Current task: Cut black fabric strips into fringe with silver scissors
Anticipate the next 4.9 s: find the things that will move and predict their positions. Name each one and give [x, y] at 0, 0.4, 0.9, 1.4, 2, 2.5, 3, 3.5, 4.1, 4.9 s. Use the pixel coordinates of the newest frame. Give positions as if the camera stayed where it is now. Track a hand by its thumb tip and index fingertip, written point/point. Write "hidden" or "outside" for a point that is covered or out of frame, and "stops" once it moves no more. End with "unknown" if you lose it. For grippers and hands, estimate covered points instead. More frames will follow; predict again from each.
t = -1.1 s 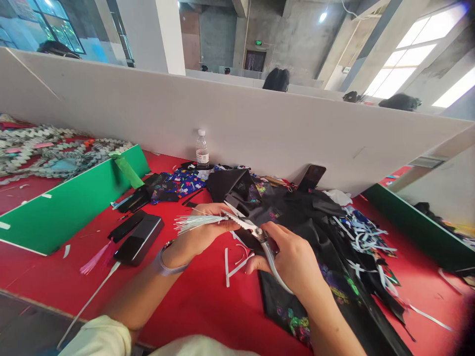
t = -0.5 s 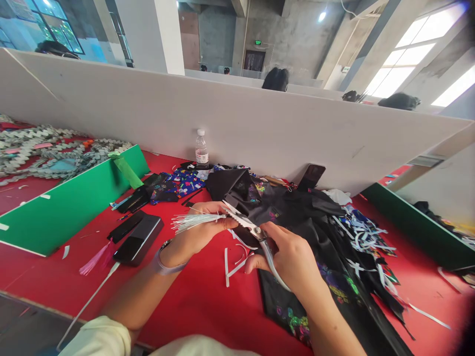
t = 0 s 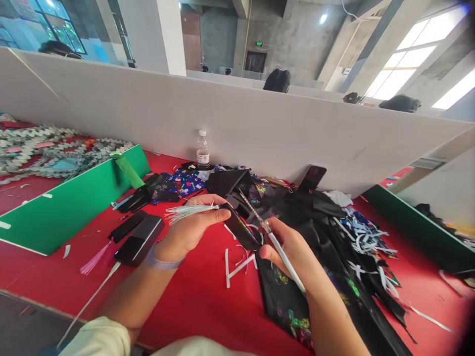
black strip with pale tassel: [239, 226] [237, 215] [238, 216] [238, 221] stops
left hand: [231, 211]/[227, 205] [228, 203]/[223, 201] [235, 213]/[229, 205] [238, 218]/[234, 215] [238, 216]/[230, 214] [237, 217]/[235, 214] stops
right hand: [259, 252]/[263, 238] [252, 255]/[265, 236] [260, 241]/[265, 233] [254, 247]/[264, 235] [250, 251]/[262, 237] [258, 248]/[263, 238] [251, 250]/[263, 238] [250, 252]/[263, 239] [248, 252]/[262, 238] [249, 259]/[264, 241]

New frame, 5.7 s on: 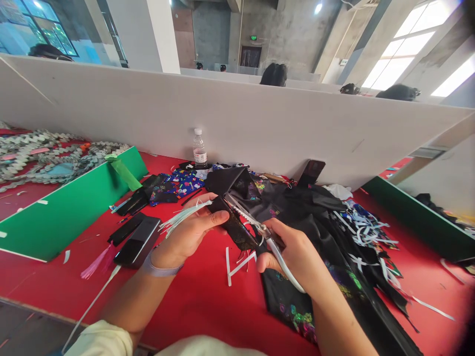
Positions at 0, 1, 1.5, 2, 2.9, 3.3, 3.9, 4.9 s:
silver scissors: [263, 230] [258, 233] [257, 233] [280, 222] [281, 221] [281, 219] [276, 221] [268, 227]
black strip with pale tassel: [234, 223] [235, 226] [234, 226] [227, 215] [233, 220] [219, 251] [238, 262] [210, 210]
left hand: [231, 213]/[218, 202] [234, 218]/[225, 212] [232, 218]/[224, 209] [219, 206]/[209, 198] [253, 233]/[252, 220] [236, 232]/[245, 229] [243, 244]/[254, 253] [234, 219]/[219, 217]
right hand: [248, 258]/[262, 239] [242, 255]/[259, 241] [242, 257]/[260, 244] [264, 245]/[273, 231] [258, 233]/[262, 233] [260, 227]/[259, 226] [258, 236]/[258, 236] [262, 235]/[263, 227]

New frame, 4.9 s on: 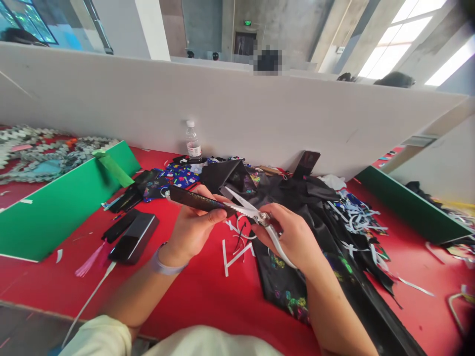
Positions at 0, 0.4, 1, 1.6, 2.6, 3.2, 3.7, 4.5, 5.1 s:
silver scissors: [262, 219] [260, 225] [259, 224] [277, 209] [264, 251] [254, 247] [279, 218] [270, 213] [261, 220]
black strip with pale tassel: [202, 203] [202, 203] [202, 203] [240, 224] [242, 216] [245, 210] [245, 214] [238, 214] [227, 212]
left hand: [227, 212]/[212, 210] [226, 213]/[215, 210] [226, 213]/[213, 211] [251, 248]/[255, 236] [236, 211]/[229, 218] [243, 214]/[245, 202] [246, 216]/[243, 212] [245, 215]/[247, 210] [235, 214]/[237, 211]
right hand: [256, 227]/[257, 218] [254, 235]/[256, 224] [244, 244]/[258, 231] [253, 228]/[258, 210] [259, 230]/[254, 225] [256, 228]/[246, 228] [251, 221]/[258, 213] [246, 219]/[253, 211] [254, 235]/[257, 219]

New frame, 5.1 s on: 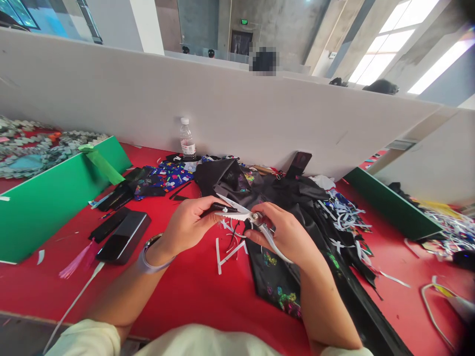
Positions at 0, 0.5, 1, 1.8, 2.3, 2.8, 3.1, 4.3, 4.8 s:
left hand: [228, 212]/[231, 209] [228, 215]/[233, 213] [226, 215]/[229, 213] [225, 213]/[224, 214] [223, 213]/[225, 211] [222, 212]/[220, 215] [222, 213]/[222, 212] stops
right hand: [247, 232]/[250, 217] [247, 239]/[251, 223] [248, 238]/[251, 224] [245, 239]/[252, 224] [244, 245]/[252, 223] [243, 245]/[254, 227] [244, 247]/[253, 225] [243, 243]/[253, 226] [244, 240]/[253, 226]

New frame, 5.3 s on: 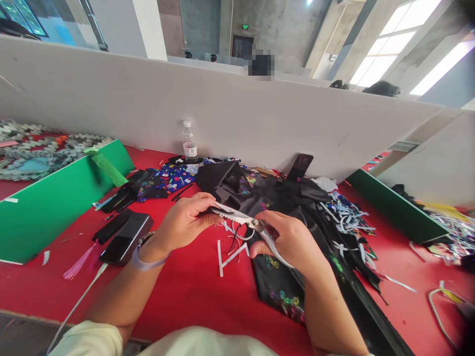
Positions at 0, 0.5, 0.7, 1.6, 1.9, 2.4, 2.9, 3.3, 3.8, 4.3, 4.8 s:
left hand: [225, 216]/[222, 218] [226, 217]/[223, 216] [225, 215]/[225, 213] [228, 219]/[225, 222] [228, 220]/[226, 221] [228, 222]/[225, 224] [228, 222]/[227, 226] [228, 223]/[227, 226] [230, 224]/[230, 226] [231, 226]/[231, 228] [231, 226]/[231, 229]

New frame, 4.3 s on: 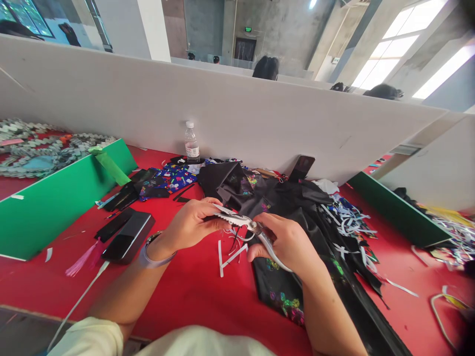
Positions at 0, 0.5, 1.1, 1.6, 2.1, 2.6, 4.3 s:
silver scissors: [255, 226] [254, 226] [253, 226] [253, 228] [269, 206] [257, 215] [286, 211]
black strip with pale tassel: [220, 215] [220, 214] [220, 216] [218, 215] [222, 217] [229, 229] [231, 208]
left hand: [233, 225]/[233, 227] [233, 226]/[232, 229] [233, 227]/[232, 233] [230, 224]/[227, 229] [232, 224]/[227, 228] [239, 238]/[229, 242] [244, 216]/[244, 204]
right hand: [241, 249]/[254, 233] [241, 247]/[254, 231] [241, 250]/[255, 234] [243, 258]/[251, 236] [257, 219]/[258, 215] [243, 233]/[243, 218] [257, 214]/[267, 209]

